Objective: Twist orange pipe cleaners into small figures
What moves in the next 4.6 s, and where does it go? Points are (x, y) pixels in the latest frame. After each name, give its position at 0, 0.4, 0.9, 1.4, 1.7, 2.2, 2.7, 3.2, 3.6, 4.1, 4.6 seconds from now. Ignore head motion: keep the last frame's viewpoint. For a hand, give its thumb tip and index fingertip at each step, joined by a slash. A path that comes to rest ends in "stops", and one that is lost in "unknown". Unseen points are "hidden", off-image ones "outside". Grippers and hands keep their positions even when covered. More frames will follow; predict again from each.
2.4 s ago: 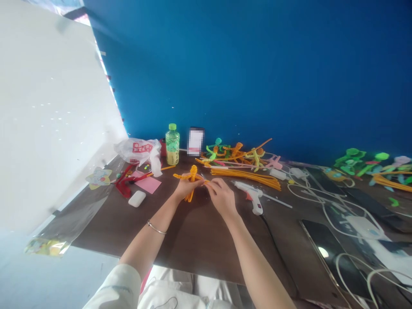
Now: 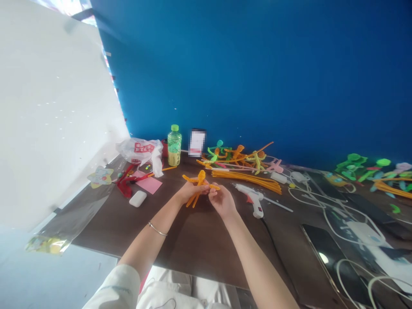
left hand: (209, 187)/(208, 185) (205, 180)/(204, 179) (208, 183)/(205, 182) (211, 190)/(212, 185) (208, 185)/(207, 184) (207, 182)/(206, 181) (210, 188)/(209, 185) (209, 187)/(209, 184) (208, 183)/(205, 181) stops
right hand: (214, 184)/(215, 185) (204, 185)/(203, 190) (210, 187)/(207, 188) (213, 184)/(216, 187) (208, 184)/(209, 185) (206, 188)/(206, 195) (211, 185)/(208, 188) (211, 183)/(212, 186) (206, 186)/(208, 191) (204, 187)/(203, 186) (214, 187)/(212, 180)

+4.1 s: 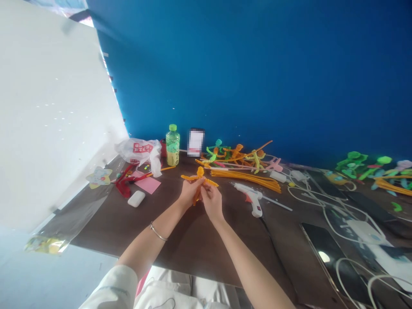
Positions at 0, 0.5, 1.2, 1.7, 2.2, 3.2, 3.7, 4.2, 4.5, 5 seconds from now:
orange pipe cleaner figure: (200, 179) (203, 181) (205, 182) (208, 181) (208, 183) (209, 179) (212, 179) (209, 182) (206, 181) (205, 177)
left hand: (205, 177)/(203, 181) (207, 179)/(206, 181) (208, 182)/(209, 181) (209, 183)/(210, 182) (206, 182)/(209, 182) (209, 184)/(209, 182) (211, 187)/(210, 184) (200, 173)/(209, 182) (208, 185)/(210, 183) (205, 179)/(206, 174)
right hand: (202, 186)/(202, 186) (212, 186)/(210, 180) (212, 184)/(212, 185) (211, 184)/(211, 187) (210, 185)/(210, 187) (214, 184)/(209, 183) (216, 183)/(213, 190) (217, 183)/(213, 181) (222, 183)/(222, 171) (216, 180)/(217, 179)

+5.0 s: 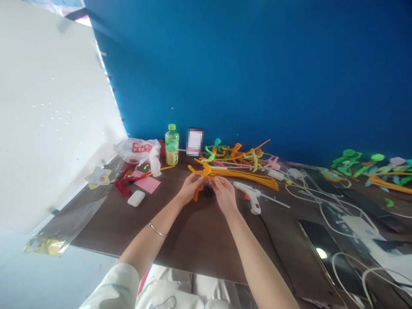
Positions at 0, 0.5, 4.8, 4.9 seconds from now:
orange pipe cleaner figure: (204, 176) (197, 172) (189, 164) (188, 164)
single orange pipe cleaner: hidden hidden (294, 177) (273, 182)
left hand: (204, 178)/(205, 173) (192, 168)/(197, 168) (189, 166)/(190, 171) (190, 166)/(190, 171)
right hand: (215, 178)/(216, 178) (210, 181)/(211, 176) (245, 159)/(244, 158) (239, 157)/(236, 155)

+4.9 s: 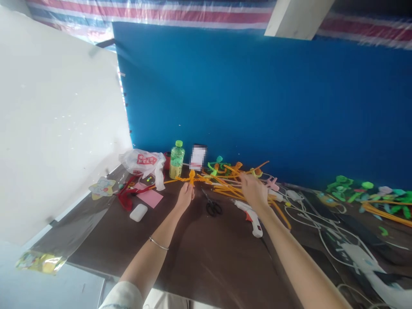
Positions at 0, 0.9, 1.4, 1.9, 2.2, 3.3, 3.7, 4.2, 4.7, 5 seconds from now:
orange pipe cleaner figure: (192, 180) (203, 187) (202, 187) (203, 188) (202, 189) (215, 209) (224, 215) (207, 196) (200, 187) (198, 185)
single orange pipe cleaner: (276, 205) (238, 231) (235, 232) (236, 233) (236, 232) (250, 218) (247, 200) (238, 162) (241, 193) (243, 211)
left hand: (194, 183)/(194, 187) (199, 188)/(195, 198) (201, 188)/(201, 193) (202, 189)/(201, 194) (201, 189)/(200, 194) (212, 206)/(209, 210) (219, 219)/(214, 220) (203, 197)/(203, 201) (197, 188)/(196, 195) (197, 185)/(196, 192)
right hand: (242, 177)/(239, 175) (211, 199)/(209, 196) (212, 201)/(207, 192) (214, 202)/(206, 192) (212, 199)/(207, 193) (216, 198)/(216, 200) (225, 201)/(224, 200) (209, 186)/(208, 188) (209, 192)/(207, 195) (210, 197)/(206, 198)

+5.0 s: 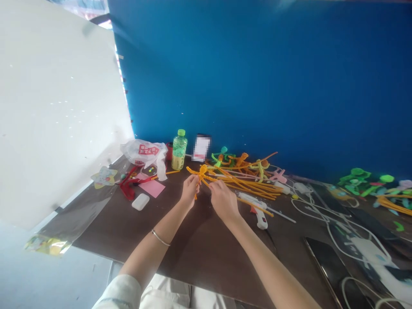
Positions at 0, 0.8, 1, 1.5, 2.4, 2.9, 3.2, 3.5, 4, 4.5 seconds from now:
orange pipe cleaner figure: (201, 176) (205, 178) (206, 179) (208, 181) (211, 185) (213, 188) (213, 187) (214, 186) stops
single orange pipe cleaner: (248, 203) (235, 211) (234, 212) (235, 215) (243, 218) (247, 219) (249, 221) (249, 222) (245, 221) (243, 218)
left hand: (200, 176)/(199, 183) (204, 179)/(205, 183) (206, 179)/(204, 184) (208, 181)/(206, 186) (208, 185)/(208, 187) (210, 190)/(211, 191) (210, 187)/(210, 189) (210, 186)/(210, 188) (214, 187)/(208, 191) (214, 189)/(212, 185)

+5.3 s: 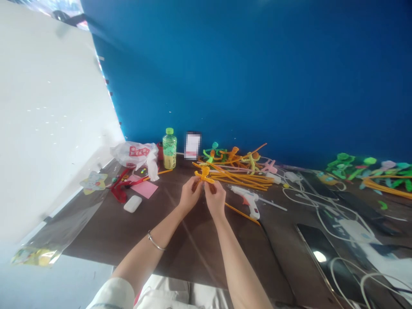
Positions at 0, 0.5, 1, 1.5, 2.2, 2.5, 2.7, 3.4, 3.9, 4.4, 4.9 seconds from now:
single orange pipe cleaner: (234, 209) (234, 207) (233, 207) (234, 208) (236, 213) (236, 211) (236, 211) (234, 215) (235, 221) (232, 216) (231, 218)
left hand: (204, 184)/(202, 179) (202, 181)/(202, 183) (202, 182)/(201, 183) (201, 181)/(199, 182) (204, 182)/(204, 183) (200, 181)/(201, 185) (200, 183)/(200, 186) (201, 185)/(201, 190) (205, 187)/(202, 180) stops

